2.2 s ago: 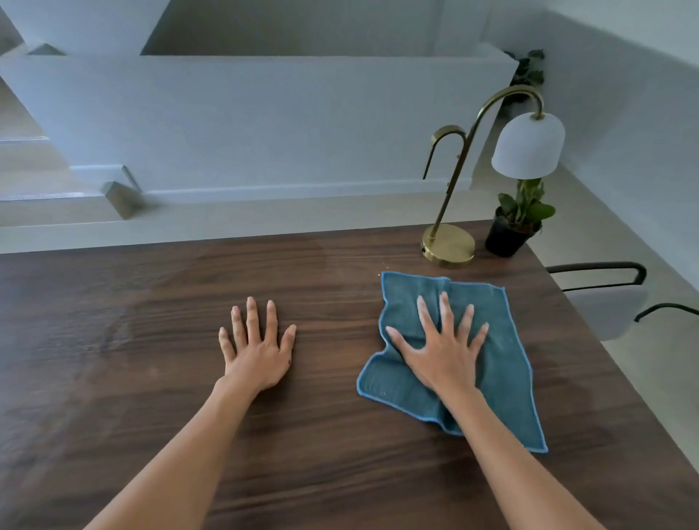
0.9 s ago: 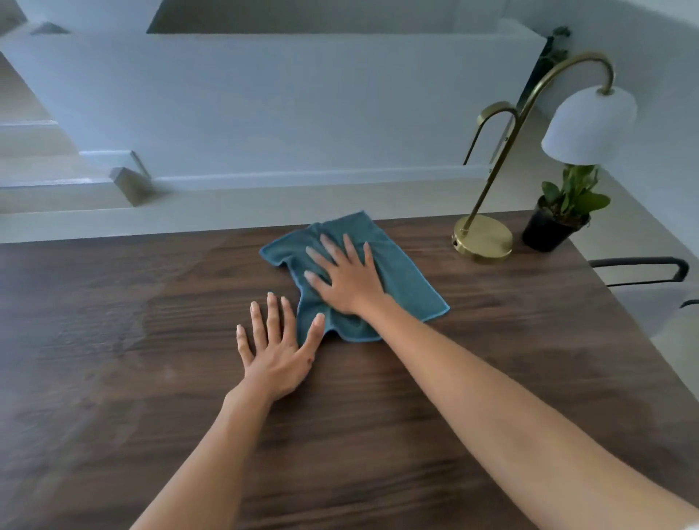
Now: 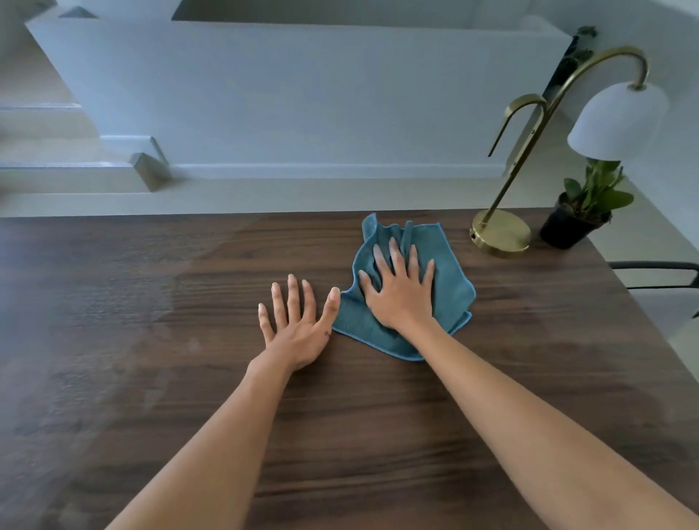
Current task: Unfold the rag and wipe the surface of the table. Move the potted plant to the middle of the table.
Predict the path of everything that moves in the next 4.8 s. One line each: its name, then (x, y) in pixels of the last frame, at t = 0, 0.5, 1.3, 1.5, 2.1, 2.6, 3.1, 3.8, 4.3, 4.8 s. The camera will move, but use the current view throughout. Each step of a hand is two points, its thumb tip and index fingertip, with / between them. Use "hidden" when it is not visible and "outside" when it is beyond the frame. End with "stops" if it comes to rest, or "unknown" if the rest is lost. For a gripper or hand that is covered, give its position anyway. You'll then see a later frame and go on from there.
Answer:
teal cleaning rag: (406, 287) (439, 401) (369, 249) (373, 257) (399, 355) (436, 366) (567, 403) (650, 476) (651, 444) (651, 444)
left hand: (341, 296)/(308, 281) (343, 296)/(311, 283) (333, 309)/(314, 280) (337, 303)/(308, 279) (336, 329)/(309, 302) (411, 367)/(399, 328) (557, 397)/(533, 359) (645, 432)/(605, 399) (603, 285)/(565, 272) (602, 237)/(560, 209)
right hand: (365, 272)/(381, 246) (402, 389)/(416, 345) (324, 232)/(327, 212) (329, 244)/(338, 221) (360, 348)/(370, 308) (414, 374)/(415, 329) (557, 413)/(550, 363) (662, 453)/(644, 408) (646, 293)/(626, 287) (608, 237)/(598, 226)

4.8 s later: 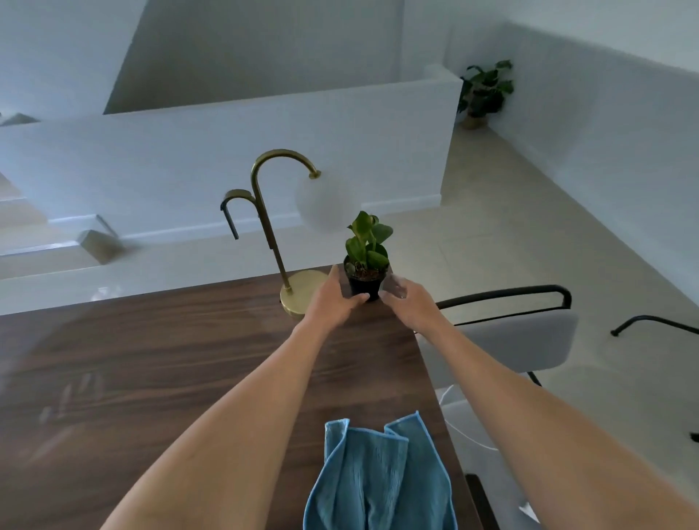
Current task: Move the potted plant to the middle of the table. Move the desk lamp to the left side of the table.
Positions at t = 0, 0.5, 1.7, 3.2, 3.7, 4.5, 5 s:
small plant in black pot: (367, 262) (369, 265) (214, 360) (91, 432) (99, 435) stops
left hand: (369, 294)/(344, 269) (380, 296)/(353, 270) (213, 413)/(187, 364) (76, 493)/(52, 449) (155, 508)/(137, 510) (218, 243)/(211, 232) (239, 202)/(244, 198)
right hand: (377, 293)/(388, 279) (375, 296)/(382, 276) (196, 426)/(232, 377) (59, 509)/(132, 428) (173, 468)/(190, 426) (297, 305)/(314, 289) (284, 306)/(322, 270)

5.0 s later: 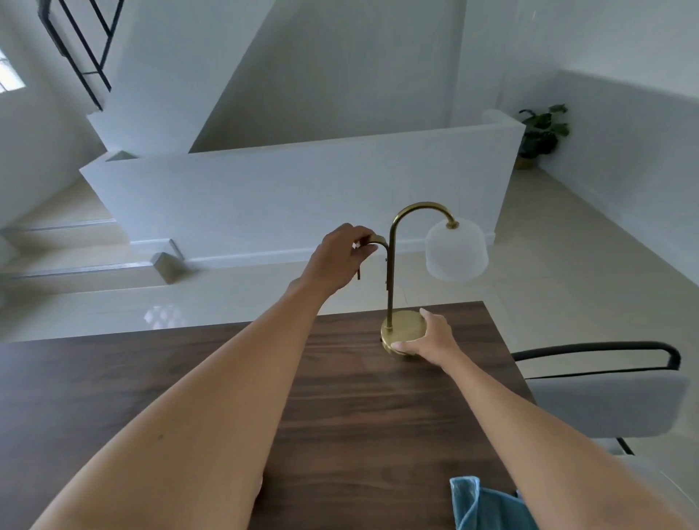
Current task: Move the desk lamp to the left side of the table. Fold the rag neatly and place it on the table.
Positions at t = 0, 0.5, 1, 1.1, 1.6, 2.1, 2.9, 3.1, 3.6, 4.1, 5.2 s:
brass desk lamp with white shade: (391, 275) (389, 275) (356, 261) (340, 260) (220, 252) (72, 242) (11, 370) (3, 397) (14, 440) (18, 443) (31, 456)
left hand: (372, 246)/(374, 242) (372, 245)/(376, 247) (329, 228)/(336, 229) (311, 222)/(319, 224) (165, 204)/(180, 201) outside/(0, 182) outside outside outside outside outside
right hand: (390, 346)/(422, 311) (383, 353)/(421, 309) (356, 348)/(394, 302) (341, 349)/(382, 301) (239, 356)/(303, 300) (127, 363)/(200, 311) (66, 473)/(157, 400) (60, 496)/(153, 416) (61, 529)/(157, 447) outside/(166, 444) outside

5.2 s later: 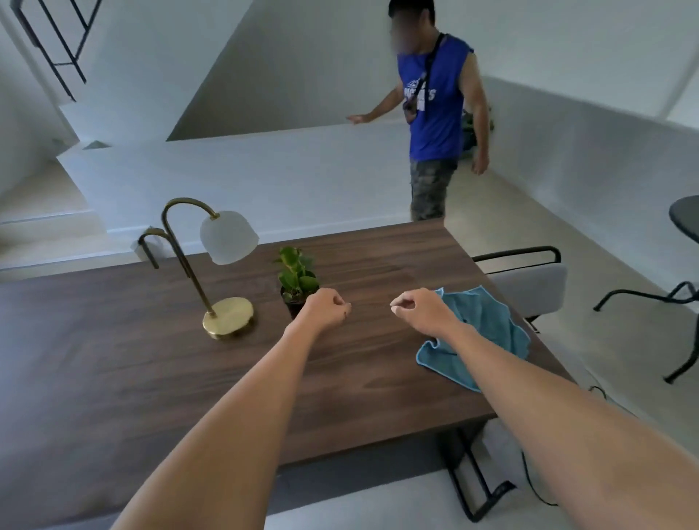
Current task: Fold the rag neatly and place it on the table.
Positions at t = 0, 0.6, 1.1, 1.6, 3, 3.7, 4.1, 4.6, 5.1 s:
teal cleaning rag: (478, 337) (446, 355) (445, 375) (429, 361) (430, 291) (439, 342) (434, 339) (431, 346) (428, 348)
left hand: (348, 303)/(343, 312) (439, 302)/(434, 304) (451, 291)/(435, 290) (420, 275)/(419, 275) (407, 285)/(405, 284) (422, 349)/(423, 356) (406, 311)/(406, 314) (396, 308)/(395, 311) (399, 310)/(389, 316)
right hand: (393, 309)/(391, 311) (484, 296)/(480, 297) (480, 294)/(476, 288) (484, 277)/(483, 277) (547, 261)/(539, 259) (552, 331)/(543, 335) (524, 292)/(517, 293) (507, 293)/(501, 294) (501, 300)/(503, 295)

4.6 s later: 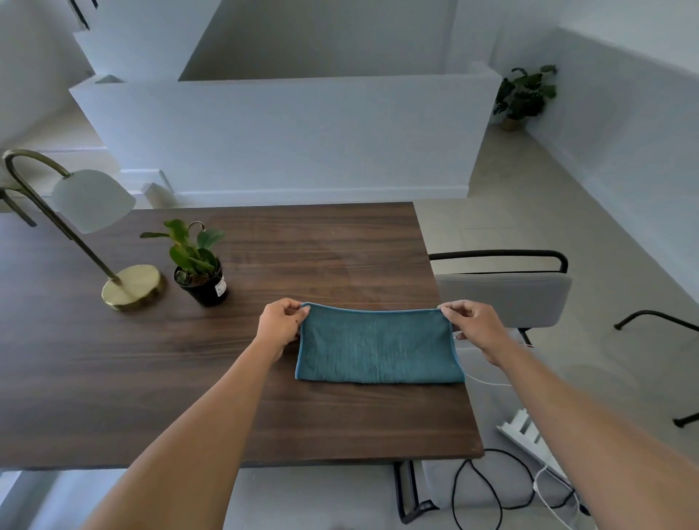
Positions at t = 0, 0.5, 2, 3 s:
teal cleaning rag: (379, 345) (379, 347) (346, 363) (401, 352)
left hand: (307, 307)/(305, 311) (311, 310)/(298, 315) (297, 382)/(283, 362) (443, 367)/(435, 359)
right hand: (446, 310)/(440, 310) (441, 316)/(446, 310) (307, 330)/(293, 316) (435, 315)/(424, 317)

